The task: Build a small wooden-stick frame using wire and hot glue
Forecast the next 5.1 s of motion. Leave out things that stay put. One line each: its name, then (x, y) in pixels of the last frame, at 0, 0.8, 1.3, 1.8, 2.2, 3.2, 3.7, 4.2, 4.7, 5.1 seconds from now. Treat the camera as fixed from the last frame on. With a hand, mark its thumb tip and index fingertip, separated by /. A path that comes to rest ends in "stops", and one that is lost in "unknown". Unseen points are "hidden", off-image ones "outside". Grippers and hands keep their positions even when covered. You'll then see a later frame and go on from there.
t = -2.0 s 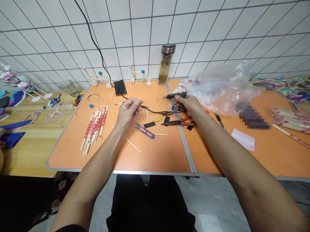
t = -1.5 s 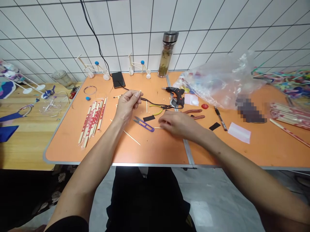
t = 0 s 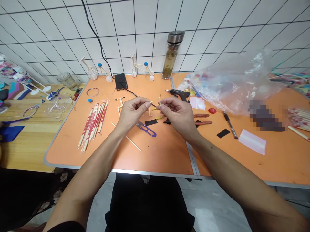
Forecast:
short wooden stick: (159, 102) (156, 104) (154, 105) (153, 106) stops
left hand: (156, 102)/(151, 105) (161, 106)/(153, 108) (160, 106)/(153, 109) (159, 107)/(153, 110) (158, 107)/(153, 109) (154, 108)/(153, 109) (153, 108)/(153, 110) (154, 108)/(153, 110) (154, 108)/(153, 110) (148, 112)/(152, 109)
right hand: (156, 104)/(159, 106) (154, 106)/(157, 109) (152, 108)/(155, 110) stops

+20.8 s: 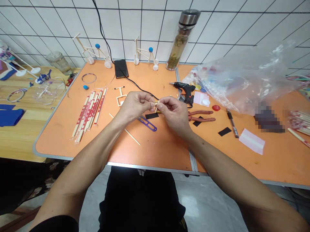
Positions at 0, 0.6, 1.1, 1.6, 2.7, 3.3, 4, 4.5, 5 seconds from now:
longer wooden stick: (155, 104) (155, 104) (155, 104) (155, 104) (155, 104) (154, 102) (155, 104) (153, 103) (154, 93)
short wooden stick: (156, 107) (157, 107) (156, 107) (157, 107) (157, 106) (157, 104) (158, 103) (161, 102) (168, 95)
left hand: (155, 106)/(155, 105) (155, 106)/(155, 106) (155, 106)/(155, 106) (155, 106)/(155, 105) (154, 106)/(155, 105) (155, 105)/(154, 103) (157, 106)/(155, 105) (161, 89)/(152, 93) (155, 98)/(149, 92)
right hand: (155, 102)/(158, 106) (155, 102)/(158, 106) (155, 102)/(158, 106) (156, 103)/(157, 106) (156, 102)/(157, 105) (153, 103)/(156, 104) (153, 104)/(158, 98) (156, 102)/(160, 96) (164, 95)/(170, 89)

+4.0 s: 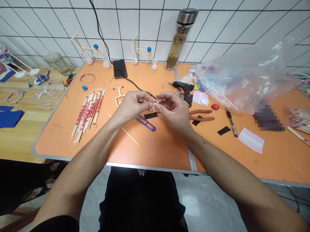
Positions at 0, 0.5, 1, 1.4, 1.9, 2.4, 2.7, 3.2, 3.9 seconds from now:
longer wooden stick: (154, 104) (151, 103) (152, 93) (150, 94) (148, 93) (149, 94) (148, 93) (148, 90) (149, 91)
short wooden stick: (157, 103) (160, 101) (166, 95) (165, 96) (160, 97) (162, 98) (161, 97) (163, 91) (164, 89)
left hand: (156, 106)/(153, 105) (159, 89)/(150, 93) (153, 98)/(148, 92) (155, 91)/(150, 95) (153, 87)/(147, 93) (155, 88)/(148, 94) (154, 87)/(147, 93) (154, 88)/(147, 89) (155, 88)/(148, 90)
right hand: (151, 104)/(156, 98) (154, 102)/(159, 96) (162, 95)/(168, 89) (159, 96)/(166, 90) (155, 101)/(160, 96) (157, 99)/(160, 100) (156, 100)/(162, 93) (172, 89)/(168, 90) (173, 90)/(169, 91)

